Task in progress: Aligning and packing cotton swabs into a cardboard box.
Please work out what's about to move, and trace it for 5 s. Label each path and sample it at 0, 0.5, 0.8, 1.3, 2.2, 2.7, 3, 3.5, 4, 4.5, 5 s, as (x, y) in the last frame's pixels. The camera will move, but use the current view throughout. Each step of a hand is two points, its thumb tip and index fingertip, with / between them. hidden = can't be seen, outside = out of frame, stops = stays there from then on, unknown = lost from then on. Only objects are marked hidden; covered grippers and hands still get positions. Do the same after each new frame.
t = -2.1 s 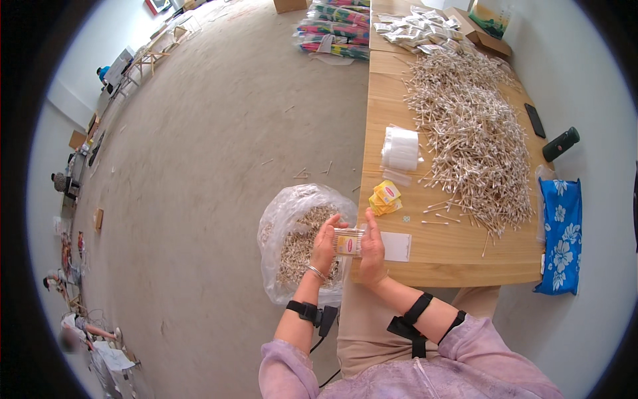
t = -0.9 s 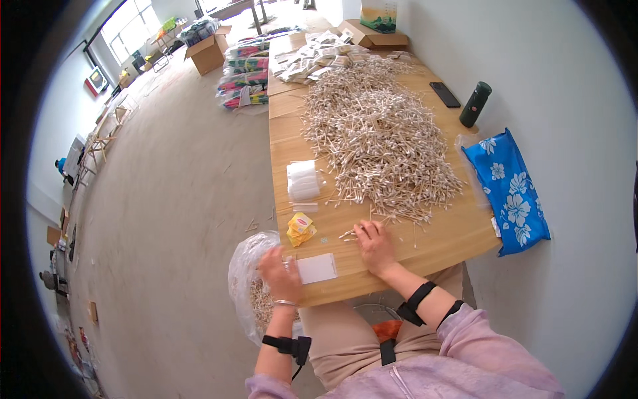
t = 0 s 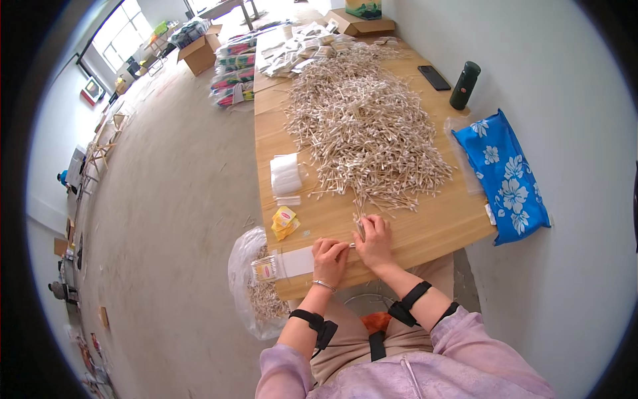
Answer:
small bunch of cotton swabs: (356, 234) (342, 243) (343, 243) (341, 243) (348, 243) (336, 244) (335, 246) (335, 240) (332, 234) (337, 239) (331, 238)
left hand: (346, 249)/(346, 246) (347, 247)/(335, 230) (332, 230)/(327, 221) (328, 238)/(330, 233) (350, 255)/(340, 229) (323, 241)/(316, 228) (314, 239)/(311, 226) (312, 238)/(311, 226) stops
right hand: (357, 231)/(361, 219) (355, 243)/(349, 240) (358, 245)/(350, 243) (355, 242)/(351, 239) (362, 233)/(359, 216) (341, 256)/(347, 224) (338, 271)/(344, 234) (339, 261)/(346, 225) (330, 257)/(334, 220) (338, 278)/(343, 242) (336, 251)/(335, 220)

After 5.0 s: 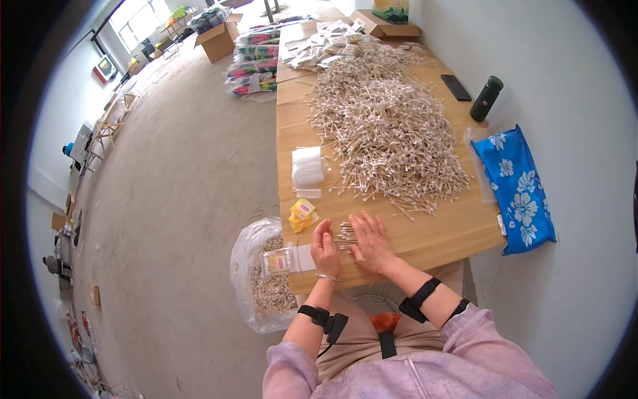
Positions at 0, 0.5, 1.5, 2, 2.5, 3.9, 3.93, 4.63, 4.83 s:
small bunch of cotton swabs: (350, 234) (353, 241) (346, 243) stops
left hand: (323, 232)/(324, 221) (322, 236)/(323, 223) (314, 235)/(319, 222) (318, 234)/(323, 222) (316, 236)/(320, 224) (332, 247)/(329, 233) (334, 251)/(330, 236) (355, 276)/(344, 253) (354, 276)/(343, 252)
right hand: (351, 248)/(353, 217) (363, 228)/(364, 208) (357, 239)/(363, 215) (343, 262)/(350, 229) (353, 235)/(351, 220) (341, 272)/(351, 232) stops

